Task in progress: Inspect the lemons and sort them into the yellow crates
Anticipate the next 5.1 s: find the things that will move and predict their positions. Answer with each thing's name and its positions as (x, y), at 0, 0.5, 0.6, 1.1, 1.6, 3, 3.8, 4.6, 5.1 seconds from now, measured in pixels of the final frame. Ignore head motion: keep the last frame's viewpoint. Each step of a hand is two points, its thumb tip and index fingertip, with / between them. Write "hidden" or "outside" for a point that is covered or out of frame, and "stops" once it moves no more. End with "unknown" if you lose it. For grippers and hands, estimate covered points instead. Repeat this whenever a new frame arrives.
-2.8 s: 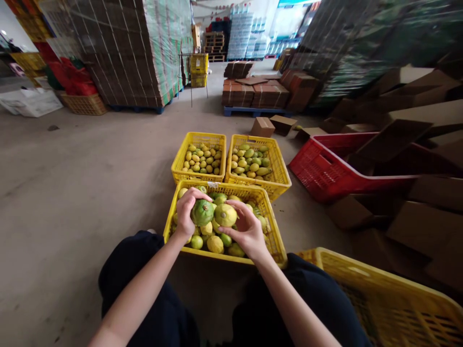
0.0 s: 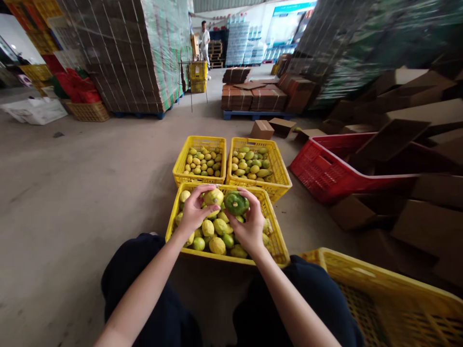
large bumpy green lemon: (236, 203) (236, 217) (236, 219) (240, 219) (237, 216) (246, 217) (239, 215) (237, 217) (278, 212)
medium yellow lemon: (213, 199) (213, 214) (213, 215) (213, 213) (214, 213) (215, 206) (208, 204) (221, 247) (231, 276)
left hand: (220, 204)/(214, 190) (210, 202)/(219, 208) (210, 202)/(218, 209) (208, 203)/(218, 207) (211, 203)/(219, 206) (225, 214)/(217, 192) (206, 193)/(210, 194) unknown

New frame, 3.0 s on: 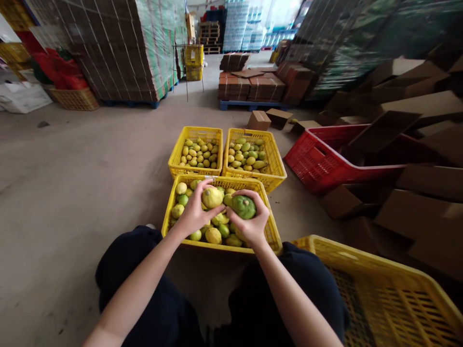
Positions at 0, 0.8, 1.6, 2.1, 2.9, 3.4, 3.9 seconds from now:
large bumpy green lemon: (243, 207) (236, 206) (234, 207) (275, 202) (268, 214) (240, 246) hidden
medium yellow lemon: (212, 198) (205, 195) (218, 236) (227, 263) (200, 240) (185, 227) (185, 225)
left hand: (223, 205)/(214, 183) (202, 184)/(207, 186) unknown
right hand: (227, 207)/(236, 195) (236, 190)/(233, 190) (239, 193)/(229, 191) (279, 187)/(269, 184) (269, 197)/(263, 198) (235, 223)/(242, 227) unknown

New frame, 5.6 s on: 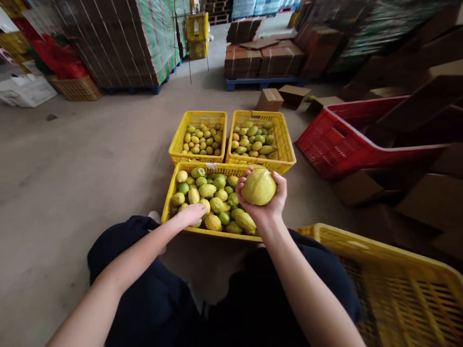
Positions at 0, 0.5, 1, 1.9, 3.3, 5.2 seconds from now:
large yellow-green lemon: (258, 187) (294, 194) (295, 202) (225, 195) (220, 199) (226, 187)
small smooth green lemon: (224, 219) (228, 217) (233, 214) (192, 191) (206, 178) hidden
left hand: (200, 219)/(206, 214) (224, 222)/(228, 215) (235, 224)/(236, 217) (195, 176)/(198, 183) (212, 184)/(201, 171) unknown
right hand: (270, 170)/(257, 168) (312, 179)/(291, 173) (304, 182)/(291, 183) (235, 175)/(223, 181) (223, 178)/(220, 185) (229, 176)/(227, 175)

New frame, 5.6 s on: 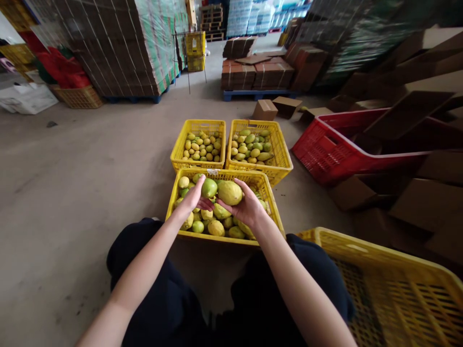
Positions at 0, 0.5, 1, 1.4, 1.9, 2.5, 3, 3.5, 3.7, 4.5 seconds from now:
large yellow-green lemon: (230, 193) (230, 194) (235, 193) (231, 196) (233, 194) (232, 193) (230, 193) (232, 185) (236, 184) (229, 187)
small smooth green lemon: (208, 188) (208, 183) (199, 187) (198, 186) (198, 187) (197, 184) (204, 186) (204, 178) (201, 181) (200, 185)
left hand: (203, 174)/(215, 195) (203, 173)/(209, 175) (196, 175)/(204, 175) (196, 177)/(201, 175) (194, 182)/(199, 177) (191, 178)/(199, 176) (200, 176)/(207, 178) (216, 184)/(203, 166) (211, 185)/(202, 168) (201, 178)/(201, 175)
right hand: (232, 180)/(228, 181) (230, 180)/(229, 180) (240, 181)/(236, 182) (235, 182)/(233, 183) (237, 181)/(234, 182) (238, 183)/(232, 184) (232, 184)/(230, 183) (222, 193)/(232, 175) (223, 191)/(235, 173) (225, 185)/(235, 179)

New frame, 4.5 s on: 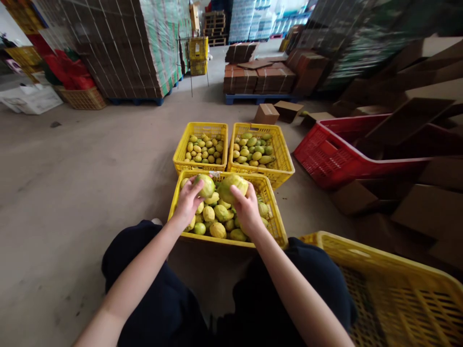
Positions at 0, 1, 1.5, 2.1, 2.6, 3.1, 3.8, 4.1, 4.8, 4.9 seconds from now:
large yellow-green lemon: (233, 189) (237, 200) (237, 195) (230, 197) (230, 195) (230, 195) (229, 196) (227, 189) (221, 191) (221, 189)
small smooth green lemon: (204, 186) (197, 199) (200, 195) (202, 195) (197, 192) (200, 192) (196, 195) (191, 188) (199, 194) (198, 191)
left hand: (205, 179)/(205, 176) (200, 185)/(201, 189) (199, 180)/(201, 184) (199, 181)/(203, 183) (192, 183)/(199, 182) (195, 183)/(204, 184) (197, 184)/(196, 185) (203, 192)/(190, 179) (210, 206)/(200, 185) (210, 203)/(202, 182)
right hand: (229, 187)/(238, 182) (242, 182)/(233, 188) (244, 177)/(239, 183) (237, 185)/(232, 185) (237, 186)/(231, 186) (237, 185)/(232, 185) (227, 191)/(232, 188) (217, 194)/(229, 182) (212, 201)/(224, 180) (212, 201)/(223, 178)

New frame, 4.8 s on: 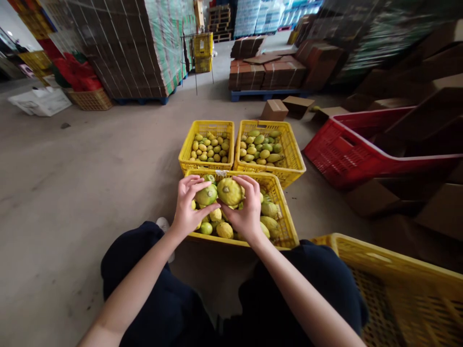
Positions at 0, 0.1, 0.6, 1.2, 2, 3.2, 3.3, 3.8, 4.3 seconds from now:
small smooth green lemon: (206, 195) (206, 191) (204, 188) (205, 187) (210, 185) (214, 185) (214, 182) (215, 181) (215, 185)
left hand: (219, 207)/(208, 185) (218, 204)/(209, 182) (201, 182)/(200, 184) (207, 186)/(206, 183) (204, 183)/(206, 181) (215, 184)/(213, 181) (213, 181)/(210, 180) (209, 178)/(209, 179) (212, 177)/(217, 179)
right hand: (220, 201)/(233, 180) (220, 201)/(232, 178) (224, 195)/(229, 184) (226, 189)/(229, 188) (232, 187)/(228, 184) (237, 184)/(234, 184) (238, 184)/(237, 183) (241, 183)/(240, 183) (237, 184)/(230, 185)

